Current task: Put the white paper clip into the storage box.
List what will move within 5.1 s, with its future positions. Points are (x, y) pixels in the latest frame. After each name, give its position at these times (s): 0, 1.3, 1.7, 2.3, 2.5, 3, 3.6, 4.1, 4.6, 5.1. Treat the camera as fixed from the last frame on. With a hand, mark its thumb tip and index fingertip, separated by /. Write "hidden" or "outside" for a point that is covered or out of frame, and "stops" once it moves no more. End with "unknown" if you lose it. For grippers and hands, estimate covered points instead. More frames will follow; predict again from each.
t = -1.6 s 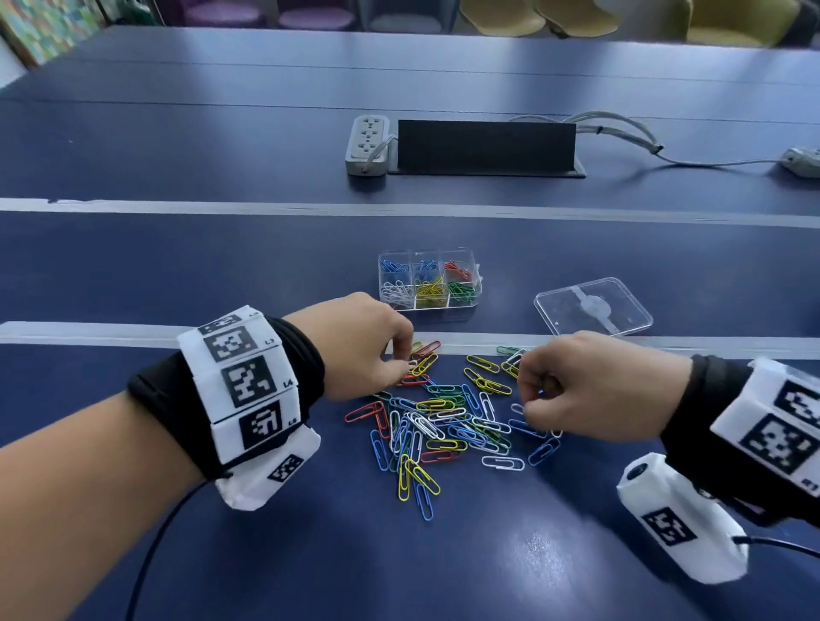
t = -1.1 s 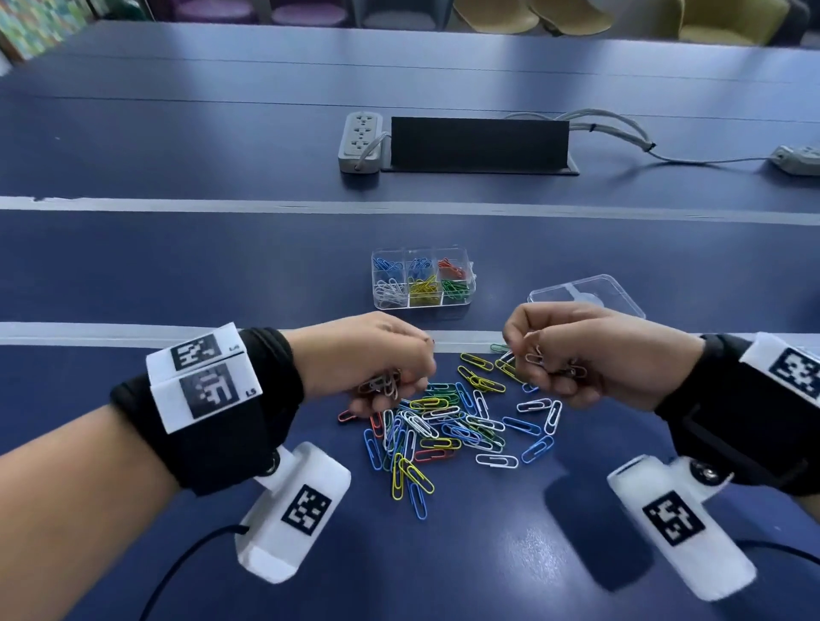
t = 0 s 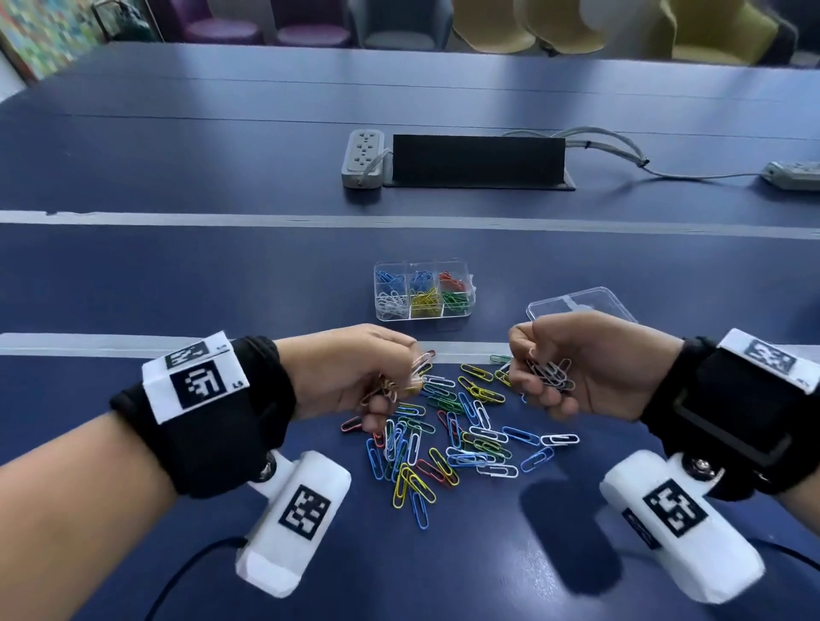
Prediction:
bunch of white paper clips: (400, 379) (373, 377) (385, 355) (359, 279) (355, 268) (391, 303) (391, 303) (391, 303) (402, 311) (398, 309)
bunch of white paper clips: (551, 374) (506, 373) (490, 361) (397, 264) hidden hidden hidden hidden hidden hidden
left hand: (413, 396)/(402, 379) (397, 345)/(399, 354) (390, 345)/(392, 355) (346, 301)/(376, 279) (350, 284)/(371, 263) (383, 274)/(408, 257) (371, 281)/(400, 262) (356, 284)/(396, 265) (401, 324)/(407, 247) (393, 305)/(408, 249)
right hand: (539, 360)/(539, 352) (468, 367)/(450, 362) (456, 357)/(434, 361) (402, 269)/(371, 267) (387, 265)/(362, 267) (427, 262)/(401, 257) (394, 301)/(394, 277) (419, 280)/(395, 281) (423, 282)/(396, 291) (429, 284)/(400, 292)

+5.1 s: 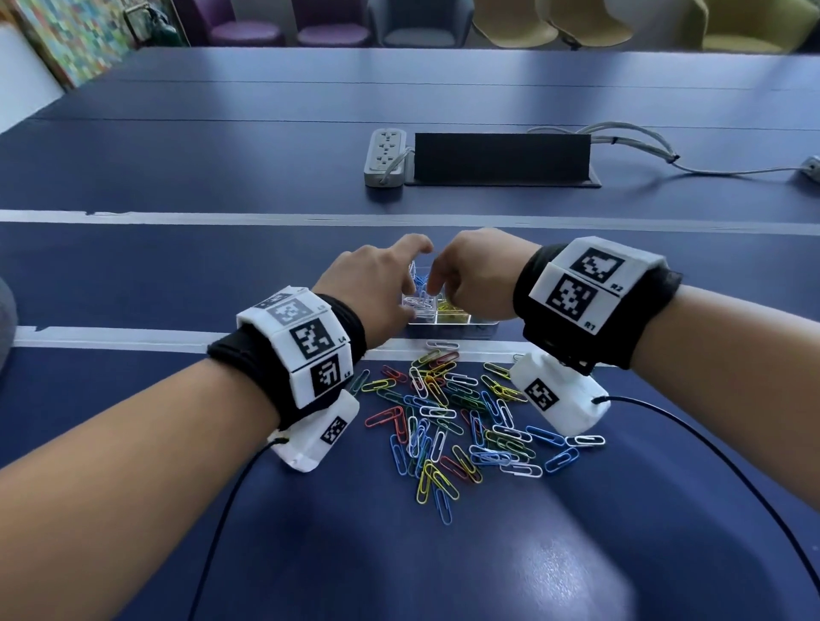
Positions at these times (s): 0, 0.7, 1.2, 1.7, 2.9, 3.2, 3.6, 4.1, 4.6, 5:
white paper clip: hidden hidden hidden hidden hidden hidden hidden hidden (330, 430) (301, 438)
white paper clip: (442, 346) (442, 346) (442, 346) hidden (481, 356) (568, 367) hidden hidden hidden hidden
left hand: (416, 304)/(431, 248) (422, 278)/(398, 270) (424, 296)/(434, 296) (427, 295)/(429, 298) (424, 379)/(456, 366) (454, 382)/(455, 379) (433, 431)/(437, 418) (420, 409)/(413, 410) (398, 381)/(410, 383) (432, 387)/(436, 379)
right hand: (453, 283)/(423, 290) (465, 282)/(440, 286) (459, 317)/(440, 329) (445, 336)/(448, 338) (489, 369)/(484, 365) (542, 354)/(534, 365) (502, 419)/(504, 420) (522, 415)/(510, 394) (481, 388)/(539, 401) (433, 409)/(449, 410)

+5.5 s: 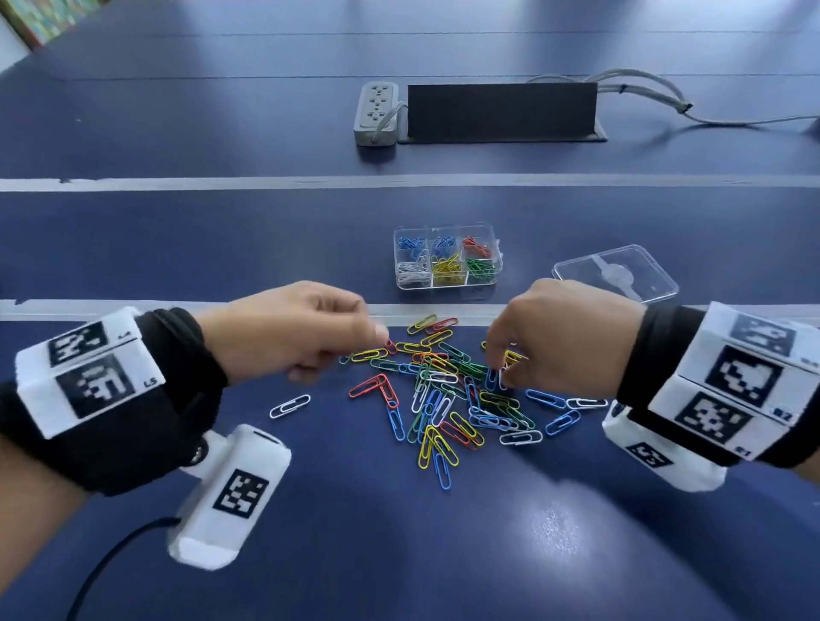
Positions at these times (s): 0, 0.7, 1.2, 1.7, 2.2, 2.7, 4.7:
white paper clip: (587, 403) (587, 403) (587, 403) (580, 402) (589, 363) (603, 307) hidden
white paper clip: (290, 406) (297, 402) (384, 386) hidden hidden hidden hidden
left hand: (387, 345)/(349, 351) (313, 398)/(290, 401) (358, 373)/(367, 374) (434, 392)/(431, 374) (436, 348)/(434, 357) (409, 327)/(394, 352) (404, 357)/(400, 363)
right hand: (483, 364)/(469, 359) (503, 358)/(520, 367) (591, 331)/(595, 334) (574, 404)/(591, 404) (568, 372)/(609, 391) (593, 282)/(602, 327) (409, 259)/(395, 250)

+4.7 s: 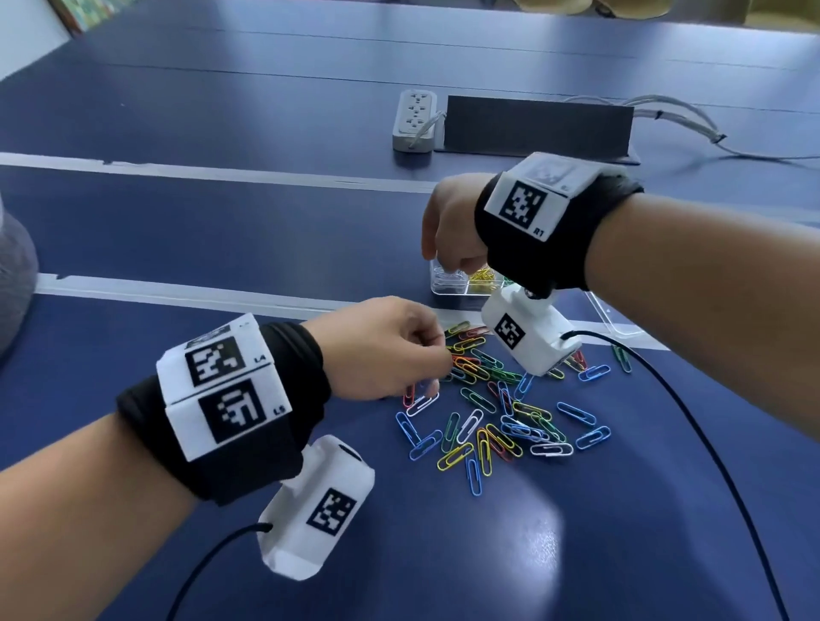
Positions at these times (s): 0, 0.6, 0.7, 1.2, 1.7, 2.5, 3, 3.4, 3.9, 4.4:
white paper clip: (422, 403) (422, 403) (422, 403) (411, 406) (415, 385) stops
left hand: (443, 361)/(441, 367) (433, 333)/(436, 316) (437, 356)/(442, 320) (454, 382)/(442, 382) (422, 382)/(414, 386) (445, 239)/(481, 241) (437, 227)/(465, 225) (440, 245)/(448, 243) (463, 244)/(455, 245) (472, 269)/(463, 265)
right hand: (448, 265)/(432, 255) (471, 236)/(447, 245) (482, 249)/(453, 257) (539, 455)/(544, 438) (558, 425)/(549, 434) (557, 419)/(520, 433) (555, 424)/(517, 438) (545, 422)/(508, 436) (547, 424)/(506, 438) (543, 418)/(503, 431)

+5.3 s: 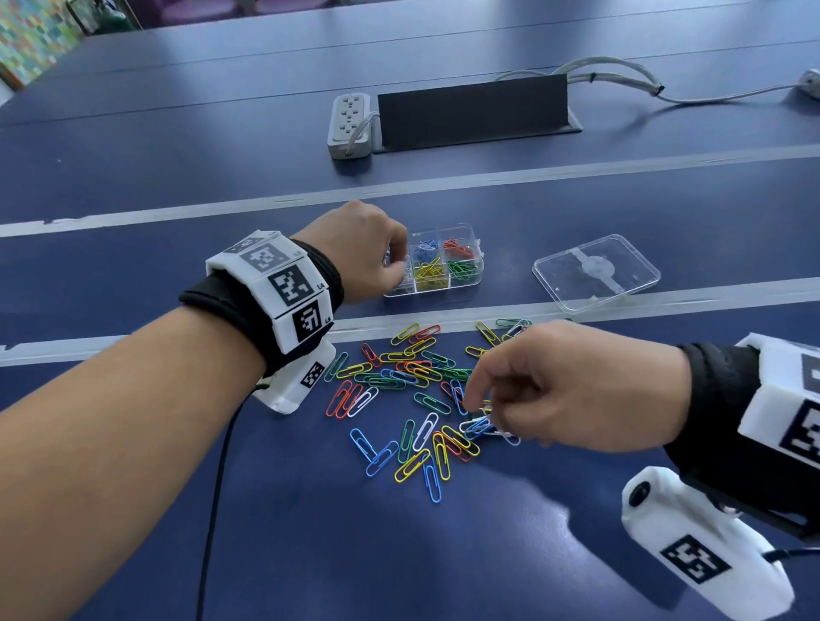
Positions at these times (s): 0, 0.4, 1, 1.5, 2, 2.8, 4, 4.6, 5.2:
white paper clip: (502, 434) (502, 434) (500, 428) (513, 419) (528, 408) hidden hidden hidden hidden
left hand: (405, 258)/(402, 262) (404, 234)/(398, 239) (385, 217)/(399, 214) (390, 267)/(378, 258) (398, 264)/(417, 262) (423, 401)/(412, 397) (359, 353)/(373, 357) (374, 379)/(367, 378) (362, 387)/(348, 388)
right hand: (493, 400)/(459, 413) (500, 369)/(507, 385) (502, 423)/(519, 416) (472, 373)/(540, 391) (520, 412)/(524, 389) (475, 388)/(481, 392) (487, 413)/(515, 402) (425, 358)/(465, 383) (428, 237)/(399, 252)

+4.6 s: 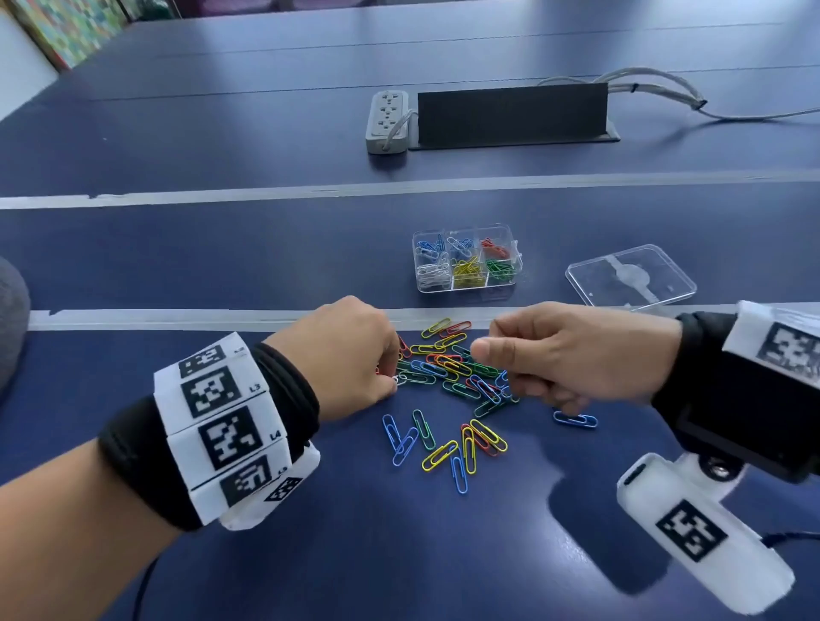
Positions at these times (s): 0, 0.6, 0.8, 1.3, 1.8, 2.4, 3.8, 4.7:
white paper clip: (392, 386) (390, 383) (392, 389) (390, 390) (401, 345) (414, 293) (411, 294) (411, 299)
left hand: (406, 368)/(398, 367) (393, 375)/(377, 376) (388, 373)/(380, 381) (385, 391)/(368, 383) (384, 361)/(369, 353) (418, 248)/(428, 243) (416, 257)/(441, 247) (426, 284)/(410, 264)
right hand: (462, 349)/(502, 377) (468, 233)/(436, 246) (431, 236)/(419, 238) (438, 232)/(430, 242) (431, 259)/(413, 259) (432, 278)/(427, 270) (478, 249)/(454, 247) (447, 261)/(437, 236)

